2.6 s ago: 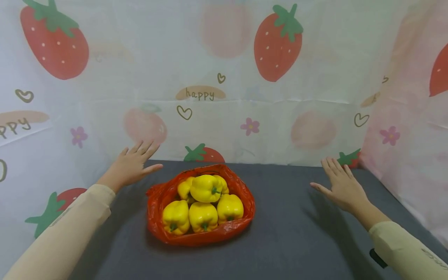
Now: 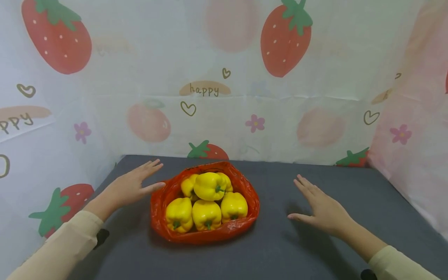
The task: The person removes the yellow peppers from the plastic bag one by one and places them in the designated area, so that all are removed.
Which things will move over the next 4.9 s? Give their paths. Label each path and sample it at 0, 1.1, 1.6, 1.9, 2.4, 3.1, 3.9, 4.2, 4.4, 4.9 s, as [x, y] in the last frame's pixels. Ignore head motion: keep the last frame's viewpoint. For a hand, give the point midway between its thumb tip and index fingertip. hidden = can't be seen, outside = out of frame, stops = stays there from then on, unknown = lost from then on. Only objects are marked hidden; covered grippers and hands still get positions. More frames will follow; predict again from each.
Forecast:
left hand: [166, 173] [169, 181] [168, 185] [166, 185] stops
right hand: [284, 194] [270, 197] [265, 199] [263, 199] [258, 199] [247, 197] [234, 189] [228, 187] [226, 185] [220, 178]

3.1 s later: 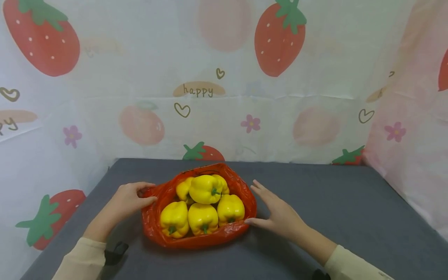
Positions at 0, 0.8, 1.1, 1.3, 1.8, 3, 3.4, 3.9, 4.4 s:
right hand: [244, 199] [231, 191] [225, 189] [222, 187] [216, 180] [210, 176] [210, 178] [208, 180] [214, 179]

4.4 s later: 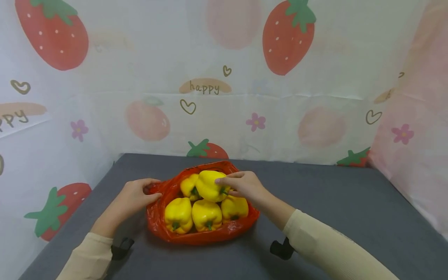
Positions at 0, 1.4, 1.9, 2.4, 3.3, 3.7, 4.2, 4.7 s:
yellow bell pepper: [213, 186] [238, 181] [243, 179] [251, 177] [264, 175] [271, 174] [280, 175] [286, 175]
right hand: [218, 176] [244, 173] [249, 172] [256, 170] [267, 169] [275, 169] [283, 170] [288, 171]

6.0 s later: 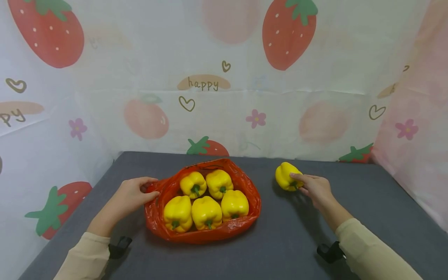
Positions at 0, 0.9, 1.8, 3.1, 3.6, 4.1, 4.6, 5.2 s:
right hand: [289, 173] [289, 173] [286, 174] [285, 174] [284, 175] [273, 178] [264, 181] [254, 186]

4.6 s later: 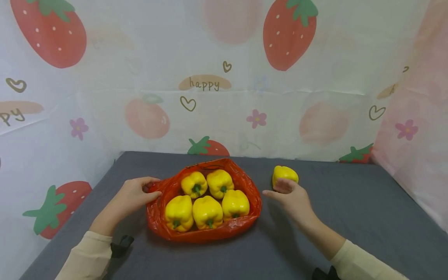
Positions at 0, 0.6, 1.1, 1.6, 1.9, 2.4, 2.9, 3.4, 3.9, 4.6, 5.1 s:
yellow bell pepper: [236, 204] [236, 204] [236, 204] [236, 204] [236, 204] [236, 204] [234, 203] [235, 203] [235, 201] [236, 194] [239, 190]
right hand: [264, 181] [255, 185] [245, 189] [238, 191] [237, 192] [234, 193] [229, 194] [230, 195] [231, 191] [234, 182] [238, 179]

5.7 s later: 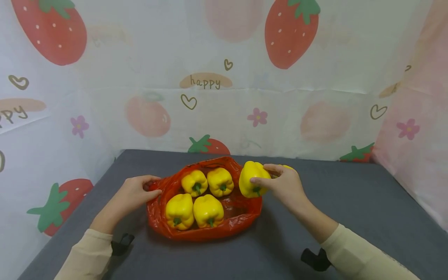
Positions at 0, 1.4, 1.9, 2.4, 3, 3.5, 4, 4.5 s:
yellow bell pepper: [255, 180] [297, 170] [310, 170] [319, 172] [325, 172] [326, 173] [322, 177] [319, 179]
right hand: [253, 169] [293, 160] [306, 160] [314, 161] [320, 161] [320, 162] [316, 166] [312, 167]

